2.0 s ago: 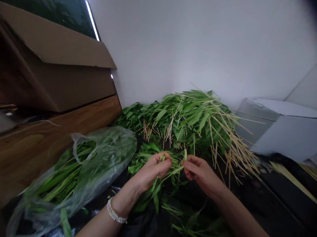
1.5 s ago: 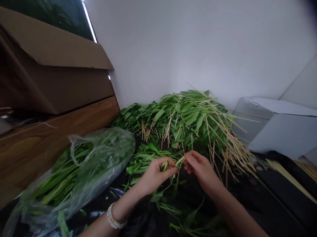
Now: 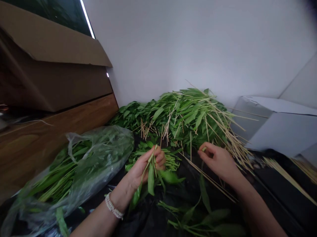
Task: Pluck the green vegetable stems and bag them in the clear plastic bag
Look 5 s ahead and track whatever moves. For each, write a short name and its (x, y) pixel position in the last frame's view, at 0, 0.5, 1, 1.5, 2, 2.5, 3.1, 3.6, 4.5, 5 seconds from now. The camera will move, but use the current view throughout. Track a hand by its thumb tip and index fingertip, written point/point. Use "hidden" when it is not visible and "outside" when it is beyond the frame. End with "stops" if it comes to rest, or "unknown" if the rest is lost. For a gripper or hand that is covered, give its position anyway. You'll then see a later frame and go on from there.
bunch of plucked green shoots: (152, 172) (154, 176) (153, 179) (156, 183) stops
leafy green stem: hidden hidden (204, 193) (182, 179) (182, 180) (178, 179) (176, 173) (174, 171) (175, 172) (184, 196)
left hand: (159, 146)/(155, 157) (157, 145)/(157, 151) (161, 153)/(156, 160) (176, 172)/(177, 172) (175, 172)/(174, 170) (181, 176)/(177, 174) (176, 174)/(175, 175) (168, 174)/(171, 173) (174, 164)/(175, 173) (165, 157)/(163, 167)
right hand: (198, 154)/(199, 155) (175, 235)/(178, 228) (195, 165)/(196, 169) (187, 155)/(187, 157) (184, 159)/(184, 161) (183, 157)/(184, 159) (183, 160)/(180, 160) (181, 166)/(179, 166) (179, 169)/(175, 174) (183, 182)/(180, 193)

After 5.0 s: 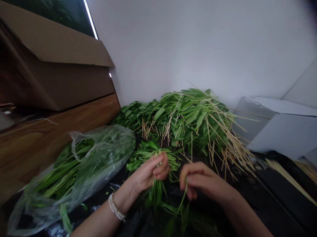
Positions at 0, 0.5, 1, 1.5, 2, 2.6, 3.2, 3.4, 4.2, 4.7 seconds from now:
bunch of plucked green shoots: (157, 183) (154, 176) (154, 178) (154, 175) (156, 177) (155, 179) (156, 184) (158, 184) (152, 179) (153, 180)
leafy green stem: hidden hidden (182, 186) (179, 178) (174, 180) (173, 175) (172, 176) (175, 173) (183, 234) hidden
left hand: (166, 156)/(164, 166) (160, 149)/(163, 151) (163, 151)/(162, 155) (162, 150)/(163, 153) (174, 165)/(175, 156) (173, 159)/(173, 161) (177, 165)/(173, 170) (176, 167)/(173, 172) (164, 157)/(161, 163) (158, 148)/(160, 153)
right hand: (184, 181)/(181, 191) (175, 209)/(173, 211) (185, 166)/(186, 170) (189, 195)/(191, 192) (178, 165)/(178, 170) (174, 166)/(177, 170) (174, 167)/(179, 170) (176, 163)/(175, 163) (186, 231)/(168, 220) (186, 203)/(184, 206)

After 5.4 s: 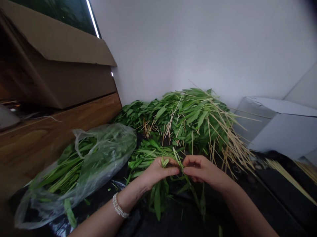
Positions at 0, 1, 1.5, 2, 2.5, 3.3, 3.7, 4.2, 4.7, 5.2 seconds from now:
bunch of plucked green shoots: (158, 184) (158, 188) (158, 190) (157, 181) (144, 147) hidden hidden hidden hidden hidden
leafy green stem: (186, 176) (179, 171) (181, 174) (185, 168) (188, 164) (193, 156) (195, 155) (194, 158) stops
left hand: (181, 172)/(179, 169) (181, 172)/(176, 173) (177, 178)/(182, 184) (167, 159)/(165, 164) (157, 127)/(159, 131) (179, 177)/(179, 180) unknown
right hand: (182, 171)/(185, 171) (185, 161)/(182, 158) (183, 164)/(184, 166) (193, 153)/(194, 156) (197, 148)/(197, 152) (206, 144)/(205, 147) (207, 143)/(205, 146) (206, 144)/(205, 147) (205, 144)/(204, 147) (205, 146)/(204, 149)

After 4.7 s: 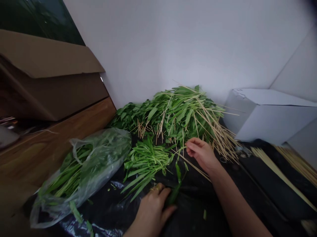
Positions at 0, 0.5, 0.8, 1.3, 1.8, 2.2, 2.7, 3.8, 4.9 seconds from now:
leafy green stem: (178, 157) (178, 157) (175, 164) (170, 182) (165, 183) (142, 197) (155, 194) hidden hidden
left hand: (171, 208)/(172, 193) (189, 212)/(191, 201) (176, 189)/(176, 190) (172, 173)/(173, 183) (170, 181)/(167, 185) (147, 192)/(146, 197) (160, 199)/(159, 191) unknown
right hand: (187, 143)/(187, 145) (186, 145)/(187, 147) (187, 150)/(187, 151) (172, 178)/(171, 175) (175, 170)/(171, 172) (178, 154)/(174, 152) (177, 153)/(173, 154) (176, 156)/(172, 157) (173, 160)/(171, 160)

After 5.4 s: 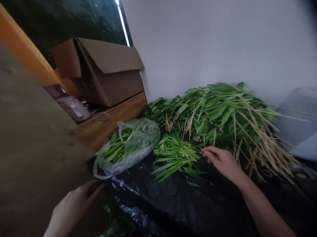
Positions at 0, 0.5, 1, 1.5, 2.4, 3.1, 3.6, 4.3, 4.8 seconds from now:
black smartphone: outside outside outside outside outside (303, 182) (314, 194) (314, 195) (311, 195)
right hand: (205, 152)/(202, 152) (261, 133)/(248, 133) outside outside outside (286, 204)/outside outside (289, 193)/outside (310, 203)/outside

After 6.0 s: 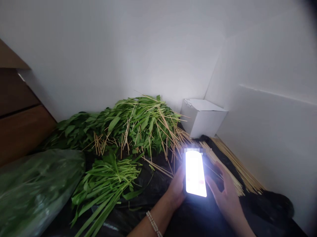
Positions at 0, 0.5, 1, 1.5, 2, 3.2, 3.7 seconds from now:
black smartphone: (195, 172) (195, 171) (199, 171) (207, 167) (208, 169) (210, 175) (210, 175)
left hand: (189, 166)/(193, 163) (188, 167)/(191, 163) (193, 173)/(194, 165) (195, 175)/(193, 167) (193, 174)/(193, 167) (150, 180)/(157, 193) (135, 201)/(144, 217)
right hand: (208, 176)/(217, 163) (198, 182)/(214, 166) (196, 184)/(211, 163) (209, 178)/(222, 158) (207, 178)/(221, 162) unknown

